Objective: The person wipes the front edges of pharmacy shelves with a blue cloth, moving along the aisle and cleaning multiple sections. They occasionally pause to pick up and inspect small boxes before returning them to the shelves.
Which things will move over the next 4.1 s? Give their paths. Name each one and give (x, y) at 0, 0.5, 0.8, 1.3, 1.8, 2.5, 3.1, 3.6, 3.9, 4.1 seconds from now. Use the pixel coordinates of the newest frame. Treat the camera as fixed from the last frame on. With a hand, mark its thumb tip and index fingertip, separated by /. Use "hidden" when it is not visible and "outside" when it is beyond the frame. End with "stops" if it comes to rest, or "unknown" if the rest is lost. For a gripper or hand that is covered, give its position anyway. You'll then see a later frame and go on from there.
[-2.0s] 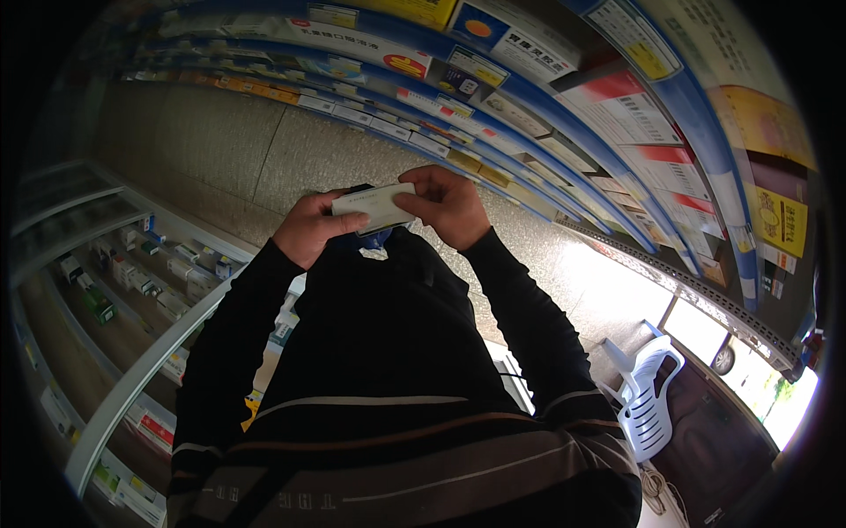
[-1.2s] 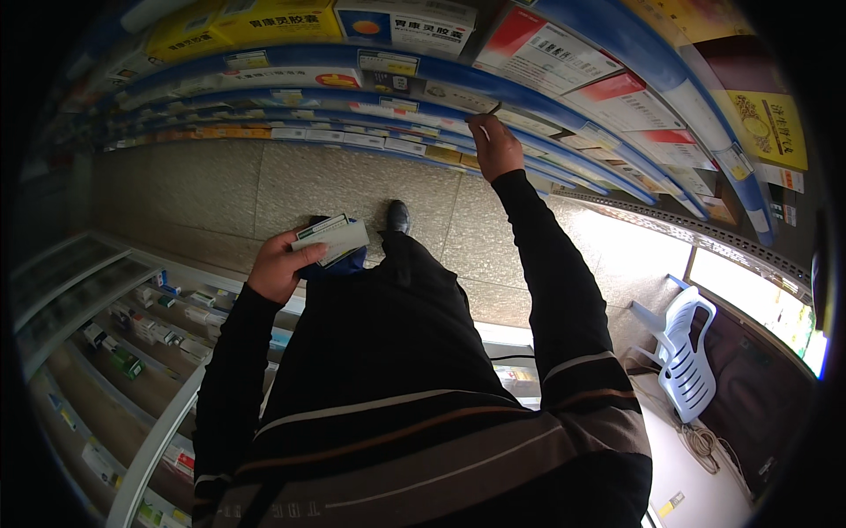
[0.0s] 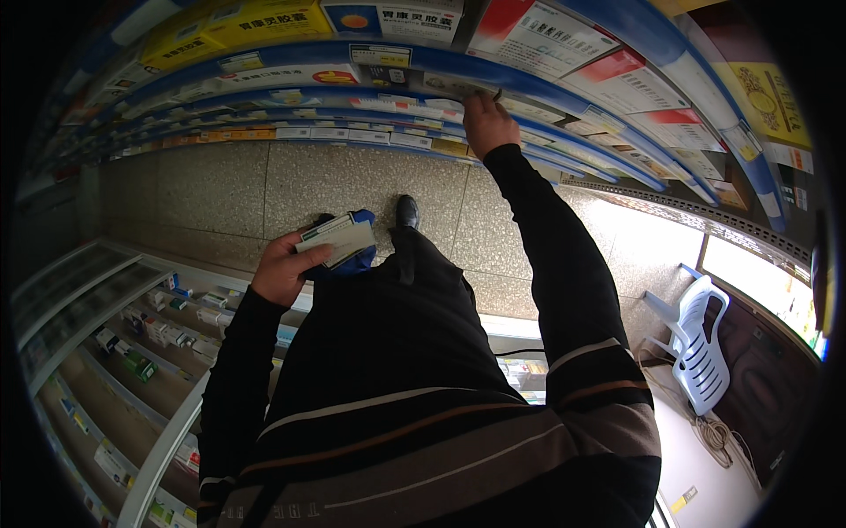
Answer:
blue cloth: (352, 259) (353, 260) (354, 260) (364, 269) (375, 295) (449, 271) (440, 278) (444, 280) (446, 284) (454, 283)
stack of price tags: (337, 239) (338, 240) (339, 240) (361, 238) (383, 261) (428, 244) (417, 247) (419, 252) (430, 251) (449, 247)
left hand: (324, 247)/(334, 233) (323, 248)/(333, 233) (325, 248)/(336, 234) (349, 247)/(360, 230) (369, 281)/(380, 251) (420, 258)/(426, 244) (411, 266)/(416, 251) (417, 274)/(419, 259) (426, 273)/(431, 261) (438, 264)/(441, 249)
right hand: (468, 112)/(466, 104) (470, 115)/(463, 104) (470, 118)/(462, 107) (384, 235)/(387, 211) (414, 243)/(417, 233) (500, 223)/(491, 204) (529, 130)/(530, 121) (529, 128)/(527, 119) (511, 145)/(512, 129) (470, 228)/(454, 208)

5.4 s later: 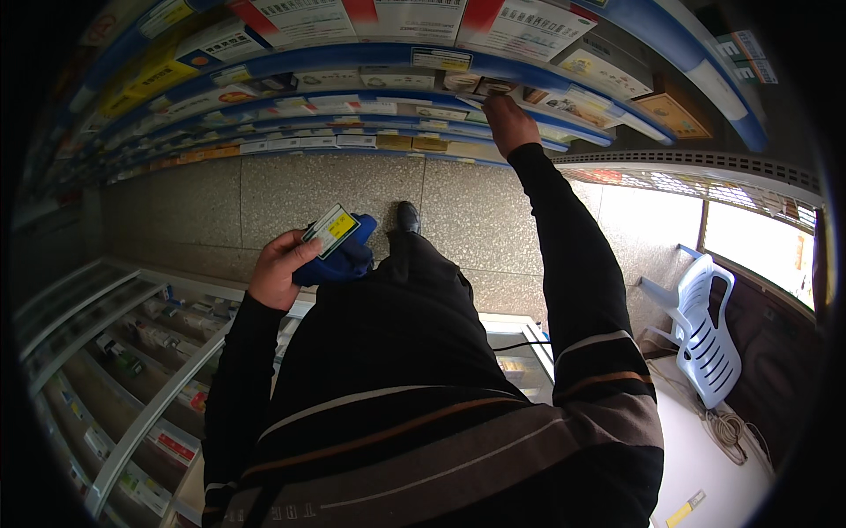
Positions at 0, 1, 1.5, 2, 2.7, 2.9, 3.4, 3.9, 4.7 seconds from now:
blue cloth: (342, 259) (359, 248) (367, 234) (364, 236) (360, 235) (358, 237) (336, 223) (255, 262) (247, 244)
stack of price tags: (330, 231) (372, 213) hidden hidden hidden hidden hidden hidden hidden
left hand: (312, 240)/(320, 242) (355, 221)/(359, 225) (347, 217)/(351, 222) (342, 221)/(345, 226) (337, 222)/(339, 227) (336, 224)/(338, 229) (309, 213)/(318, 197) (231, 255)/(239, 244) (222, 240)/(246, 226)
right hand: (485, 111)/(488, 107) (394, 198)/(383, 174) (486, 168)/(487, 160) (564, 131)/(567, 125) (568, 129)/(568, 116) (571, 134)/(564, 123) (399, 239)/(392, 205) (242, 243)/(253, 240) (245, 175)/(246, 180)

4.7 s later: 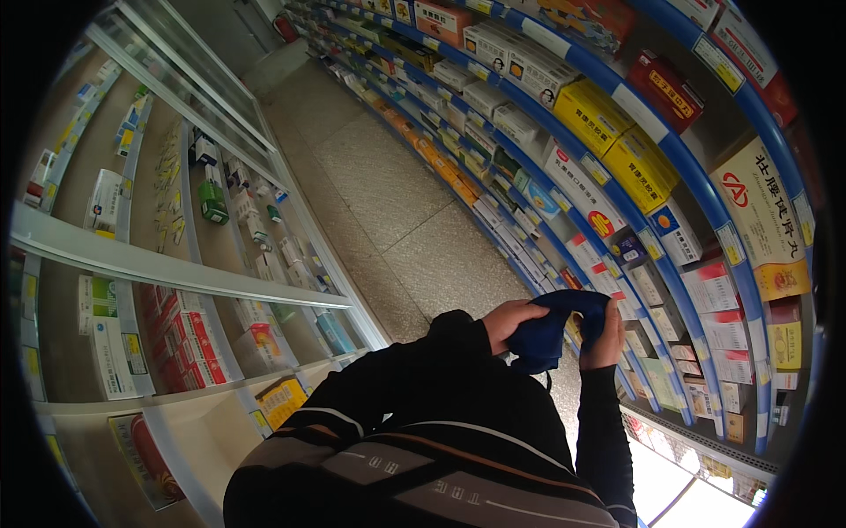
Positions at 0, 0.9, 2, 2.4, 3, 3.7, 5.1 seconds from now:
blue cloth: (549, 327) (573, 418) (608, 430) (604, 415) (606, 354) (565, 358) (519, 300)
bunch of yellow-and-white price tags: hidden hidden hidden (616, 382) (581, 334) (570, 333) (530, 271)
left hand: (545, 308)/(555, 314) (567, 437)/(579, 429) (636, 380)/(638, 377) (614, 377)/(616, 374) (577, 327)/(581, 325) (564, 321)/(569, 319) (526, 264)/(530, 265)
right hand: (610, 302)/(596, 299) (578, 422)/(580, 406) (624, 420)/(617, 421) (620, 404)/(619, 399) (619, 348)/(623, 345) (577, 343)/(577, 339) (533, 287)/(533, 285)

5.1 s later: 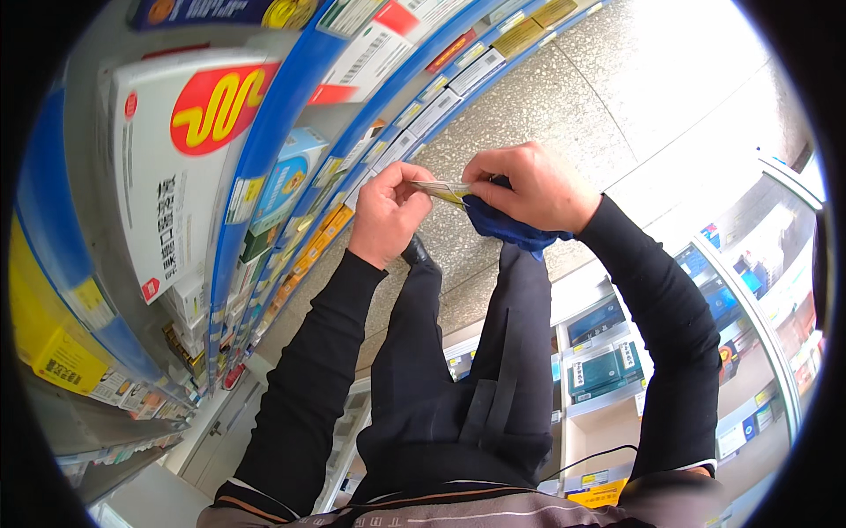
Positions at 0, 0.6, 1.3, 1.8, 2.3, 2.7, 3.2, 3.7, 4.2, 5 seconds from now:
blue cloth: (509, 224) (378, 299) (365, 190) (379, 179) (371, 180) (370, 297) (341, 214) (323, 250) (405, 340) (644, 212)
bunch of yellow-and-white price tags: (440, 190) (335, 263) (329, 273) (329, 283) (339, 294) (332, 287) (307, 289) (309, 298) (380, 305) (618, 156)
left hand: (424, 195)/(426, 185) (337, 273)/(341, 253) (328, 278)/(330, 266) (332, 285)/(333, 281) (340, 299)/(340, 294) (326, 284)/(323, 284) (306, 293)/(302, 283) (307, 299)/(302, 300) (376, 300)/(373, 301) (613, 184)/(603, 187)
right hand: (477, 186)/(471, 179) (350, 268)/(355, 256) (351, 165)/(348, 155) (357, 148)/(347, 135) (351, 159)/(356, 147) (346, 273)/(352, 266) (312, 211)/(301, 204) (315, 230)/(311, 224) (400, 314)/(401, 306) (636, 167)/(634, 162)

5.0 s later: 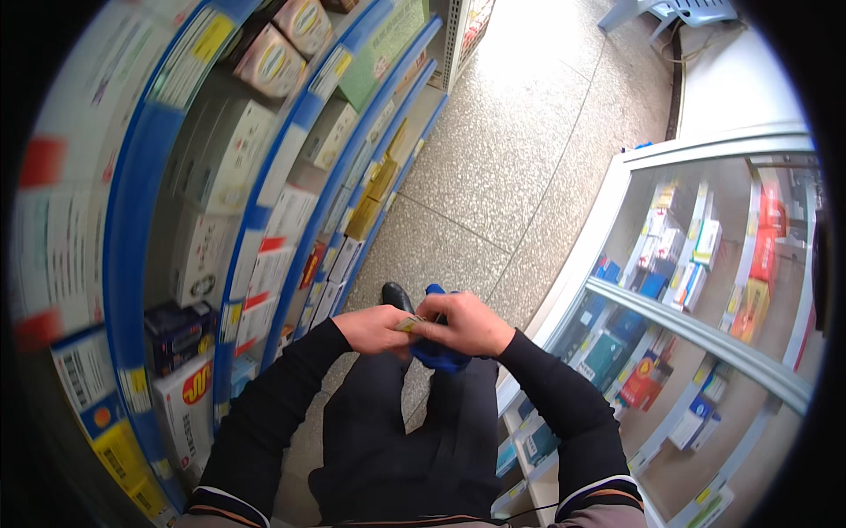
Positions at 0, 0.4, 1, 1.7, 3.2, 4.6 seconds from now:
blue cloth: (439, 352) (492, 198) (443, 60) (439, 51) (355, 173) (257, 405)
bunch of yellow-and-white price tags: (410, 323) (399, 125) (413, 119) (413, 122) (342, 335) (299, 486)
left hand: (413, 343)/(414, 343) (401, 128)/(400, 120) (413, 124)/(410, 114) (414, 127)/(410, 116) (345, 329)/(347, 324) (302, 485)/(302, 481)
right hand: (418, 329)/(423, 320) (483, 171)/(466, 173) (420, 73)/(404, 63) (421, 43)/(419, 39) (348, 166)/(349, 147) (256, 405)/(252, 400)

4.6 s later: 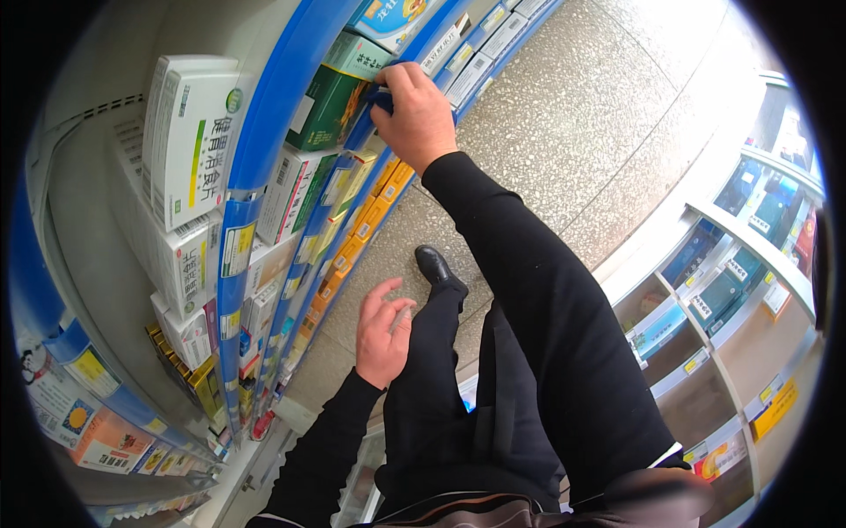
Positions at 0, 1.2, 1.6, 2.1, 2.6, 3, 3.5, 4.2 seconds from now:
blue cloth: (383, 102) (459, 214) (459, 182) (439, 132) (436, 124) (474, 110) (457, 71) (480, 68)
bunch of yellow-and-white price tags: (399, 318) (367, 207) (388, 185) (406, 201) (401, 216) (394, 201) (417, 160) (435, 140)
left hand: (408, 316)/(411, 306) (370, 206)/(374, 197) (390, 188)/(387, 173) (405, 204)/(404, 184) (402, 209)/(405, 191) (396, 199)/(399, 179) (413, 167)/(420, 141) (432, 143)/(437, 117)
right hand: (377, 106)/(382, 83) (468, 156)/(442, 172) (451, 168)/(437, 129) (436, 125)/(408, 97) (435, 129)/(411, 101) (432, 122)/(411, 100) (453, 60)/(445, 43) (472, 66)/(454, 41)

